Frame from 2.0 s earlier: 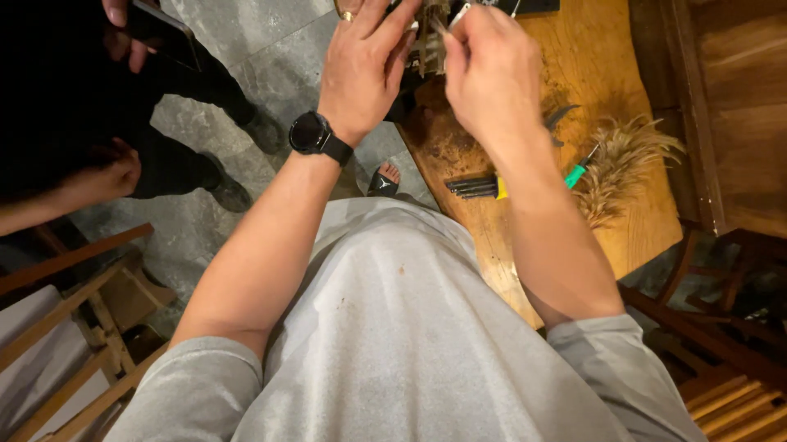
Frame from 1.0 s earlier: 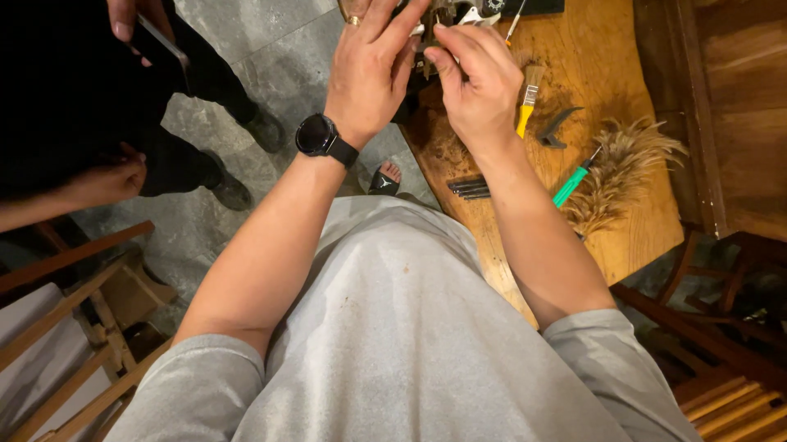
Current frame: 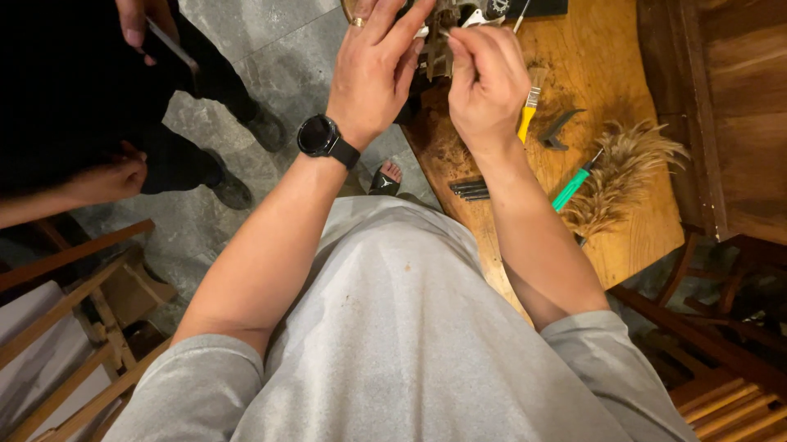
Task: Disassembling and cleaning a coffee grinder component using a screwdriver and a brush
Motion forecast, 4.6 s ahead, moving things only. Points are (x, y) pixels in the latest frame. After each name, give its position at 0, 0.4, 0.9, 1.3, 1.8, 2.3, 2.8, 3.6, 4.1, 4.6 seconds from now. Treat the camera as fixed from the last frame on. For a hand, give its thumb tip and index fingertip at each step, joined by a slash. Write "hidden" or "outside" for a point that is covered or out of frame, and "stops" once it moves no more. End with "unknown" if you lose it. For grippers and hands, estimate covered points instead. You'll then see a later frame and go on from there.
wooden toothpick: (445, 33) (456, 39) (477, 31) (475, 35) (488, 42) (485, 42) (481, 43) (484, 42) hidden hidden
left hand: (415, 38)/outside (418, 40)/(435, 2) (433, 39)/(451, 14) (436, 44)/(457, 10) (439, 47)/(429, 52) (437, 46)/(429, 48) (436, 45)/(430, 49) (433, 44)/(427, 47) (434, 41)/(438, 27) (430, 81)/(450, 39)
right hand: (458, 42)/(455, 31) (471, 62)/(468, 50) (487, 62)/(484, 50) (487, 68)/(486, 56) (496, 69)/(497, 55) (497, 68)/(495, 52) (490, 68)/(490, 56) (500, 64)/(499, 47) (490, 45)/(485, 36) (464, 73)/(467, 76)

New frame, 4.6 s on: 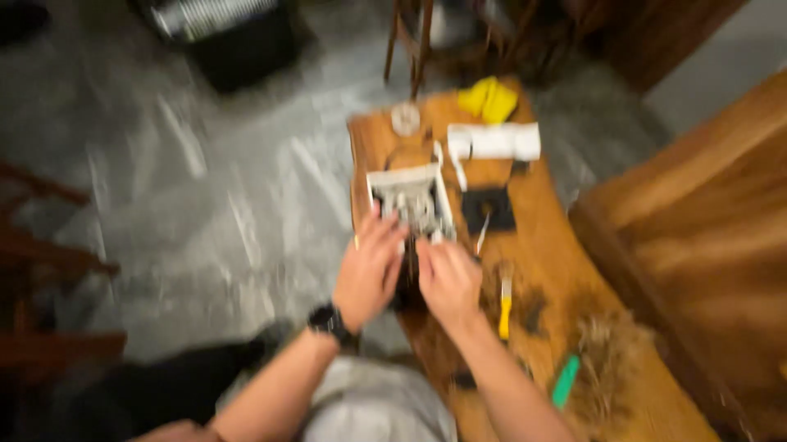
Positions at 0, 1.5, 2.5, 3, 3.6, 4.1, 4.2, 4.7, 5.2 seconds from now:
wooden toothpick: hidden (422, 259) (420, 258) (503, 293) (531, 281) stops
yellow-handled paintbrush: (505, 307) (505, 307) (505, 307) (505, 307) (505, 307) (495, 294) (500, 289) (445, 251) (429, 242)
black grinder front panel: (406, 295) (406, 295) (406, 295) (406, 295) (400, 298) (396, 279) (399, 274) (411, 275) (409, 286)
left hand: (396, 252)/(407, 226) (402, 267)/(411, 243) (398, 270)/(410, 247) (360, 277)/(358, 249) (377, 333)/(383, 300) (389, 315)/(380, 298) (393, 315)/(385, 300) (412, 305)/(412, 303) (406, 331)/(410, 309)
right hand: (421, 247)/(423, 250) (429, 266)/(429, 271) (428, 265)/(426, 270) (511, 302)/(512, 298) (461, 303)/(461, 295) (497, 321)/(503, 303) (503, 317)/(502, 301) (469, 311)/(464, 296) (448, 294)/(449, 303)

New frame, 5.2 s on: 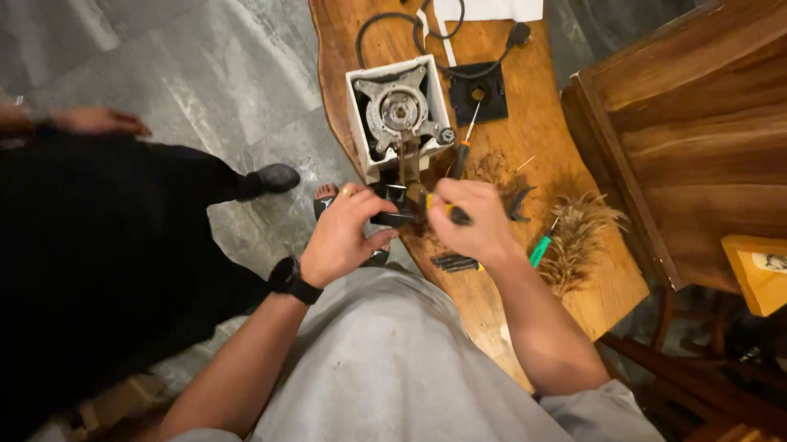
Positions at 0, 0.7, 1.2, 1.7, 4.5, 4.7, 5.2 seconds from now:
yellow-handled paintbrush: (433, 203) (520, 181) (493, 219) (472, 191) (465, 212) (473, 225) (473, 225)
black grinder front panel: (393, 211) (394, 214) (401, 209) (402, 207) (428, 149) (441, 163) (462, 179)
left hand: (391, 234)/(393, 212) (386, 230)/(393, 217) (388, 230)/(392, 211) (390, 236)/(392, 229) (412, 169)/(426, 160) (425, 185)/(439, 168) (439, 199)/(450, 176)
right hand: (437, 194)/(438, 204) (521, 185)/(521, 182) (524, 227)/(507, 224) (479, 198)/(472, 203) (463, 198)/(484, 192) (468, 199)/(486, 187) (501, 231)/(517, 223)

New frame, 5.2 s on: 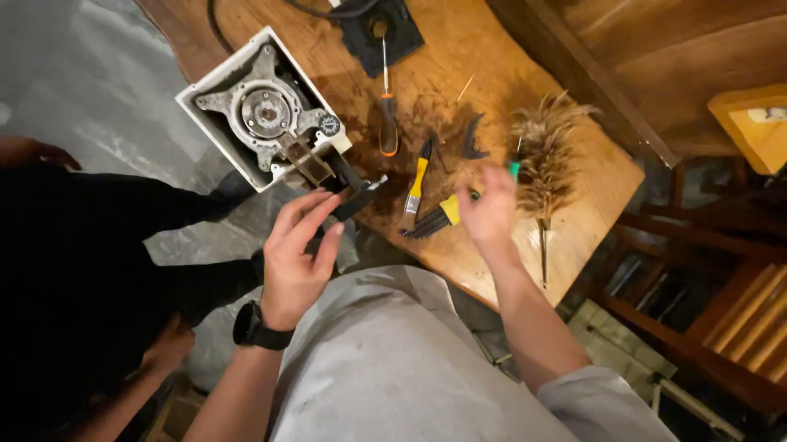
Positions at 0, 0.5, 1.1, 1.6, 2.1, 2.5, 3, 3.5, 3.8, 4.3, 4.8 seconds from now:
curved black chute cover: (472, 138) (478, 182) (534, 200) (506, 203) (368, 144) (355, 150) (364, 156) (362, 165) (369, 164) (374, 146) (358, 151)
black grinder front panel: (349, 194) (380, 204) stops
left hand: (336, 222)/(335, 194) (422, 319)/(425, 259) (486, 240)/(512, 179) (472, 225)/(483, 184) (337, 126)/(335, 105) (324, 138)/(314, 101) (339, 144)/(330, 103) (340, 164)/(329, 137) (333, 161)/(335, 124) (338, 149)/(344, 134) (321, 149)/(320, 141)
right hand: (461, 180)/(475, 166) (507, 235)/(491, 221) (587, 253)/(567, 231) (580, 264)/(530, 230) (399, 167)/(371, 152) (378, 175)/(368, 149) (376, 175)/(368, 168) (379, 186)/(374, 165) (383, 177)/(383, 177) (374, 173)/(376, 162) (362, 175)/(390, 170)

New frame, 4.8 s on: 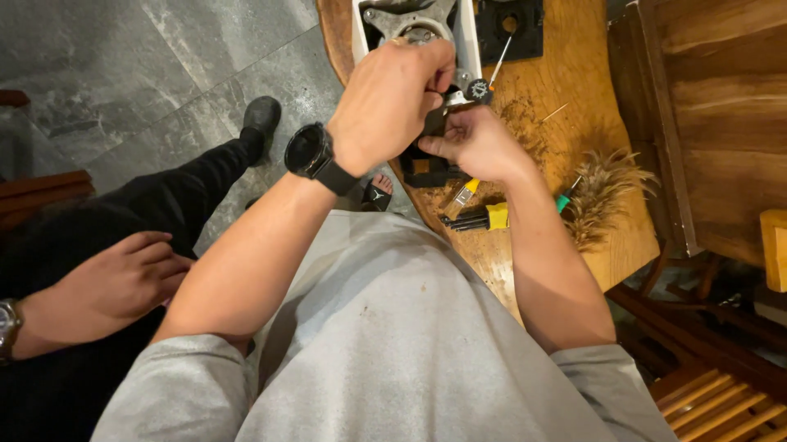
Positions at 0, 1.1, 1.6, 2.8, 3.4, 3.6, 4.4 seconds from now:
curved black chute cover: (435, 122) (440, 125) (431, 132) (427, 127) (428, 129) (427, 122) (416, 125)
left hand: (422, 100)/(433, 91) (438, 103)/(428, 103) (390, 139)/(379, 117) (428, 148)/(423, 132) (418, 139)/(419, 140) (414, 135)/(418, 136) (399, 186)/(408, 162)
right hand: (419, 147)/(448, 153) (454, 97)/(449, 93) (475, 124)/(484, 125) (433, 139)/(427, 135) (442, 133)/(436, 137) (439, 133)/(435, 127) (450, 187)/(441, 160)

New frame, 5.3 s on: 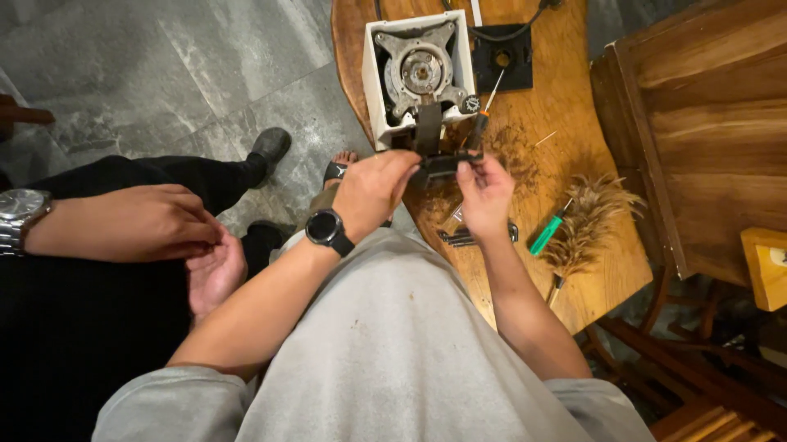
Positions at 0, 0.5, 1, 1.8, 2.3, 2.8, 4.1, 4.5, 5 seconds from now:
yellow-handled paintbrush: (460, 211) (460, 211) (460, 211) (460, 211) (460, 211) (460, 211) (451, 196) (478, 186) (443, 185)
black grinder front panel: (440, 166) (446, 164) (444, 146) (436, 150) (437, 157) (448, 180) (419, 158) (410, 146) (392, 170)
left hand: (419, 165)/(422, 158) (421, 159)/(426, 152) (414, 146)/(416, 136) (409, 176)/(409, 157) (386, 177)/(393, 163) (385, 168)/(359, 132) (375, 145)/(378, 136) (370, 133)/(371, 125) (360, 147)/(366, 147)
right hand: (463, 165)/(464, 158) (469, 169)/(462, 166) (419, 177)/(457, 154) (408, 181)/(450, 149) (415, 186)/(454, 164) (424, 211)/(461, 193) (455, 180)/(468, 194) (486, 184)/(490, 182) (458, 194)/(459, 178)

